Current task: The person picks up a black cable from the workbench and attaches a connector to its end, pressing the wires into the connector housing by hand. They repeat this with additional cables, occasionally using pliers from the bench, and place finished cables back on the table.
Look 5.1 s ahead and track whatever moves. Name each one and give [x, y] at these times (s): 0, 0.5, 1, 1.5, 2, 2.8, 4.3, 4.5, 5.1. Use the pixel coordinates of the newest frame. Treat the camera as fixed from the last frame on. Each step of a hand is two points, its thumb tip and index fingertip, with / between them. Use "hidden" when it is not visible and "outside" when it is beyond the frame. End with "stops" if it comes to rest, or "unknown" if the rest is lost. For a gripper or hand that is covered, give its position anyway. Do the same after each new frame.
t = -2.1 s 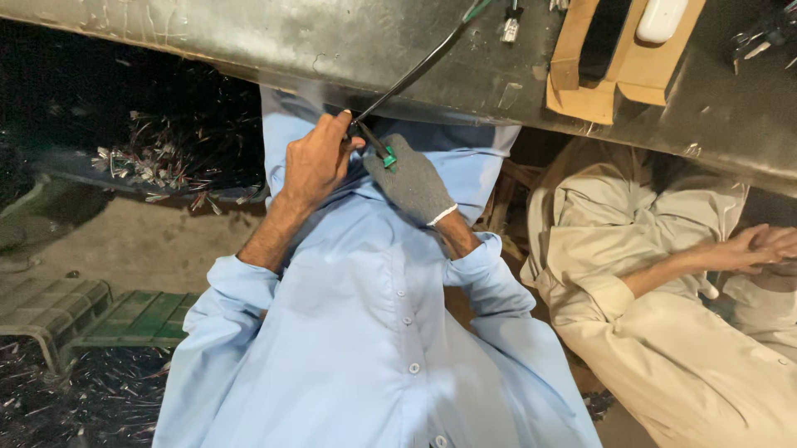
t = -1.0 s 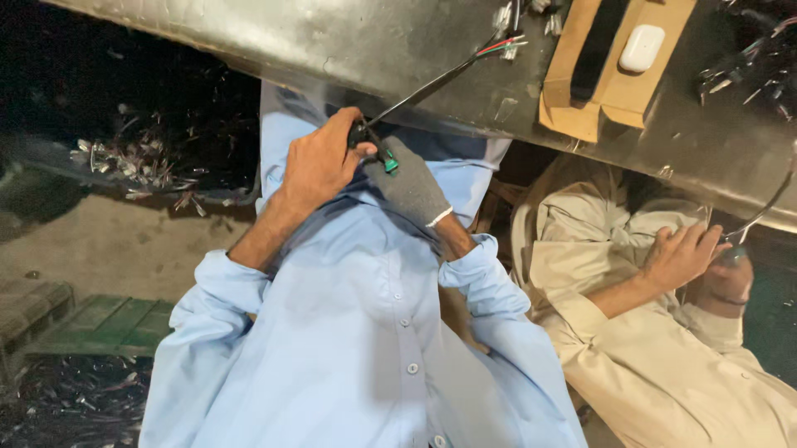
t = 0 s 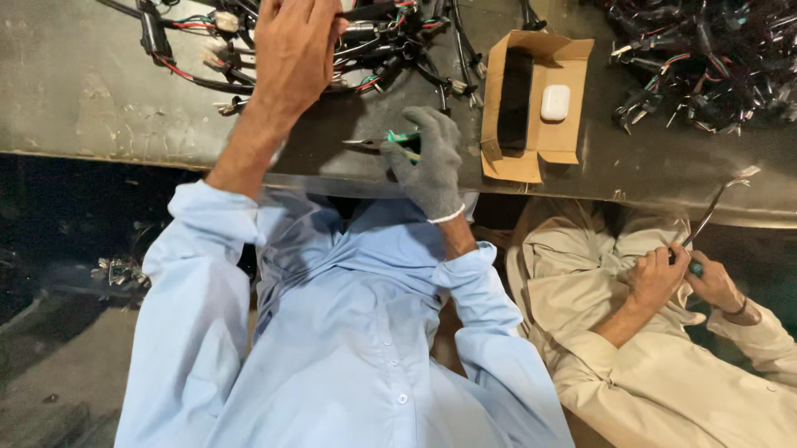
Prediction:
green-handled pliers: [394, 146] [398, 145] [398, 145] [398, 145] [398, 145] [398, 145] [368, 225] stops
black cable with connector: [355, 12] [325, 217] [335, 217] [405, 192] [410, 204] [415, 212] [387, 181] stops
left hand: [352, 26]/[349, 17] [335, 215]/[325, 197] [318, 208]/[297, 203] [366, 241]/[361, 214] [358, 237]/[358, 223] [365, 234]/[367, 220] [350, 233]/[342, 215] [349, 231]/[346, 220] [354, 236]/[345, 216]
right hand: [386, 144]/[410, 114] [386, 226]/[384, 211] [361, 234]/[355, 219] [377, 209]/[373, 210] [379, 222]/[375, 211] [366, 238]/[372, 224] [360, 229]/[358, 208] [361, 232]/[364, 216] [364, 228]/[361, 206]

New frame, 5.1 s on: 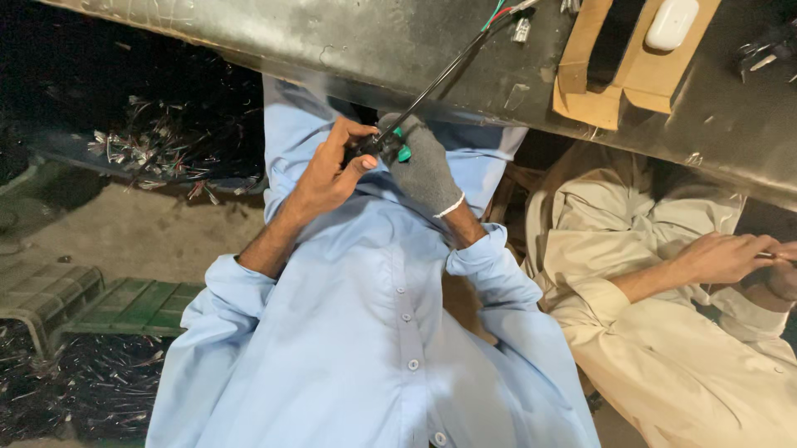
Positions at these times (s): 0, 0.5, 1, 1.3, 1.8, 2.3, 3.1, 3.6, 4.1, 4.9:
green-handled pliers: [398, 147] [403, 147] [398, 156] [393, 155] [388, 149] [402, 154] [400, 141] [441, 54] [443, 59] [453, 57]
black cable with connector: [423, 97] [416, 90] [412, 89] [412, 86] [410, 81] [427, 96] [418, 79] hidden hidden hidden
left hand: [375, 158]/[368, 132] [374, 153]/[367, 130] [376, 148]/[362, 121] [375, 148]/[361, 114] [370, 138]/[355, 106] [373, 145]/[372, 134] [356, 151]/[349, 125] [203, 40]/[171, 10] unknown
right hand: [387, 150]/[388, 122] [388, 154]/[396, 136] [384, 167]/[400, 153] [379, 163]/[396, 155] [376, 158]/[388, 141] [384, 155]/[390, 134] [392, 150]/[396, 121] [421, 61]/[448, 31] [416, 65]/[442, 32] [351, 213]/[349, 200]

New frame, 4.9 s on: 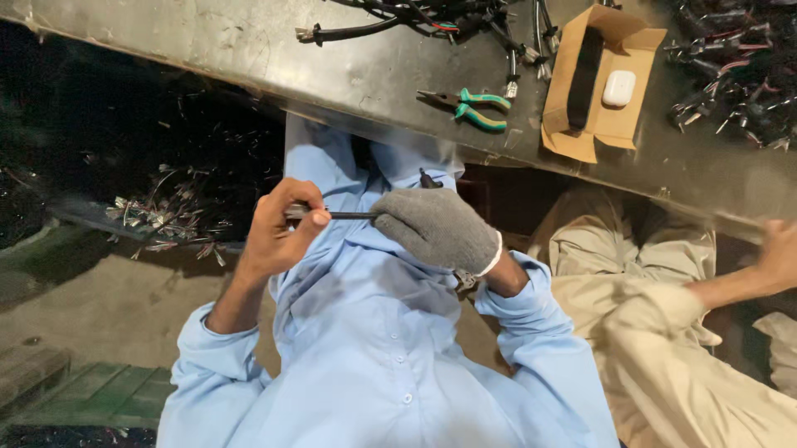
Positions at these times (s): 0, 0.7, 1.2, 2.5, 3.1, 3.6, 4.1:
green-handled pliers: [464, 107] [464, 107] [464, 107] [464, 107] [406, 197] stops
black cable with connector: [349, 215] [421, 131] [483, 170] [441, 144] [433, 151] [434, 155] [422, 146]
left hand: [329, 217]/[320, 201] [354, 154]/[351, 119] [408, 196]/[408, 177] [402, 183]/[403, 168] [396, 194]/[385, 171] [392, 187]/[385, 177] [395, 190]/[379, 164]
right hand: [384, 224]/[381, 215] [431, 171]/[426, 167] [437, 183]/[436, 175] [420, 175]/[424, 160] [391, 202]/[399, 188] [397, 196]/[403, 188] [395, 206]/[406, 192]

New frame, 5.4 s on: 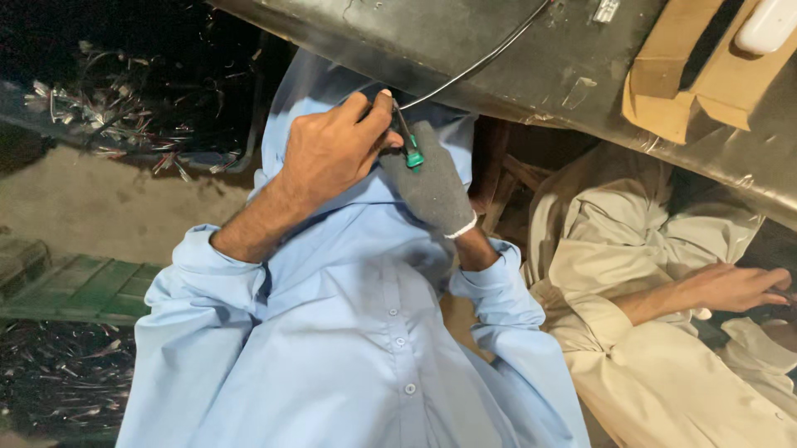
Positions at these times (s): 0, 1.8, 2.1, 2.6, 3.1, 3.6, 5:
green-handled pliers: [410, 147] [497, 32] stops
black cable with connector: hidden hidden [429, 71] [354, 118] [363, 79] [491, 110] [471, 151]
right hand: [387, 156]/[405, 145] [478, 24]/outside [466, 100]/[467, 79] [400, 157]/[399, 143] [411, 120]/[411, 102] [435, 121]/[435, 105] [405, 147]/[419, 126]

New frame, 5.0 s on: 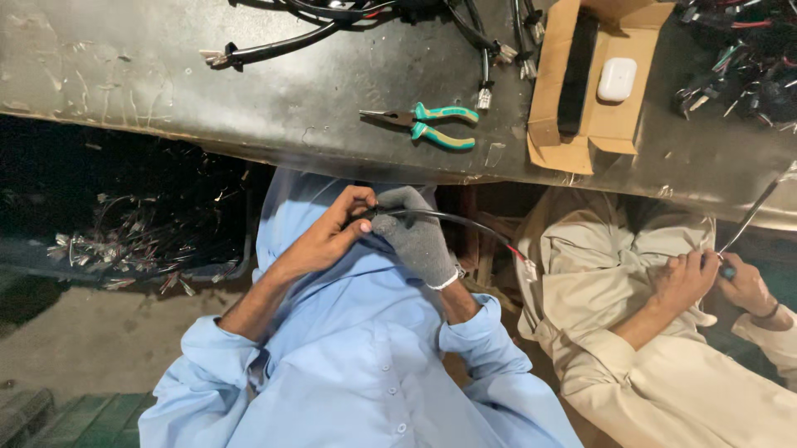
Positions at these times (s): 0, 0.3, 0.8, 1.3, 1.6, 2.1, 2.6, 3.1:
green-handled pliers: [421, 123] [421, 123] [433, 215] [398, 218] [394, 211] [384, 215] [376, 208] [389, 217]
black cable with connector: [436, 214] [431, 203] [438, 168] [450, 211] [444, 181] [410, 166] [399, 168] [444, 182]
left hand: [372, 225]/[376, 206] [374, 222]/[377, 203] [374, 218]/[358, 185] [375, 234]/[369, 212] [370, 221]/[358, 197] [364, 211]/[349, 182] [367, 205]/[351, 173] [367, 214]/[361, 195]
right hand: [379, 223]/[388, 204] [386, 215]/[388, 206] [402, 204]/[409, 202] [388, 220]/[390, 205] [383, 224]/[389, 205] [369, 227]/[382, 215] [361, 220]/[382, 213] [374, 223]/[381, 206]

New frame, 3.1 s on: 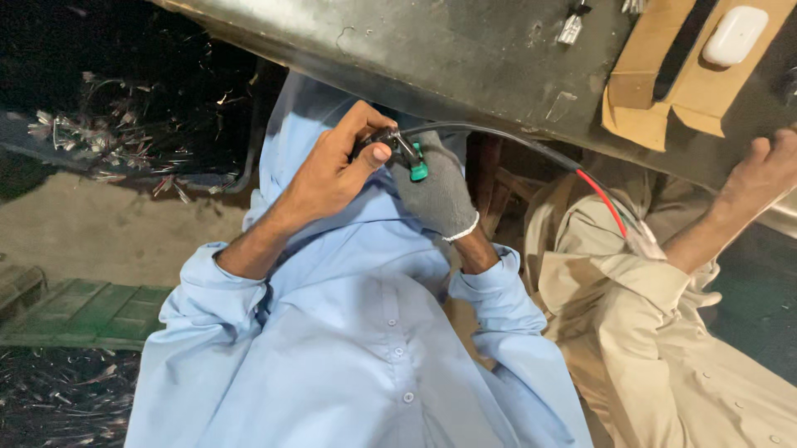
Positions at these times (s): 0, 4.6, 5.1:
green-handled pliers: [412, 158] [442, 42] [484, 45]
right hand: [393, 161]/[404, 144] [427, 69]/[455, 14] [528, 32]/outside

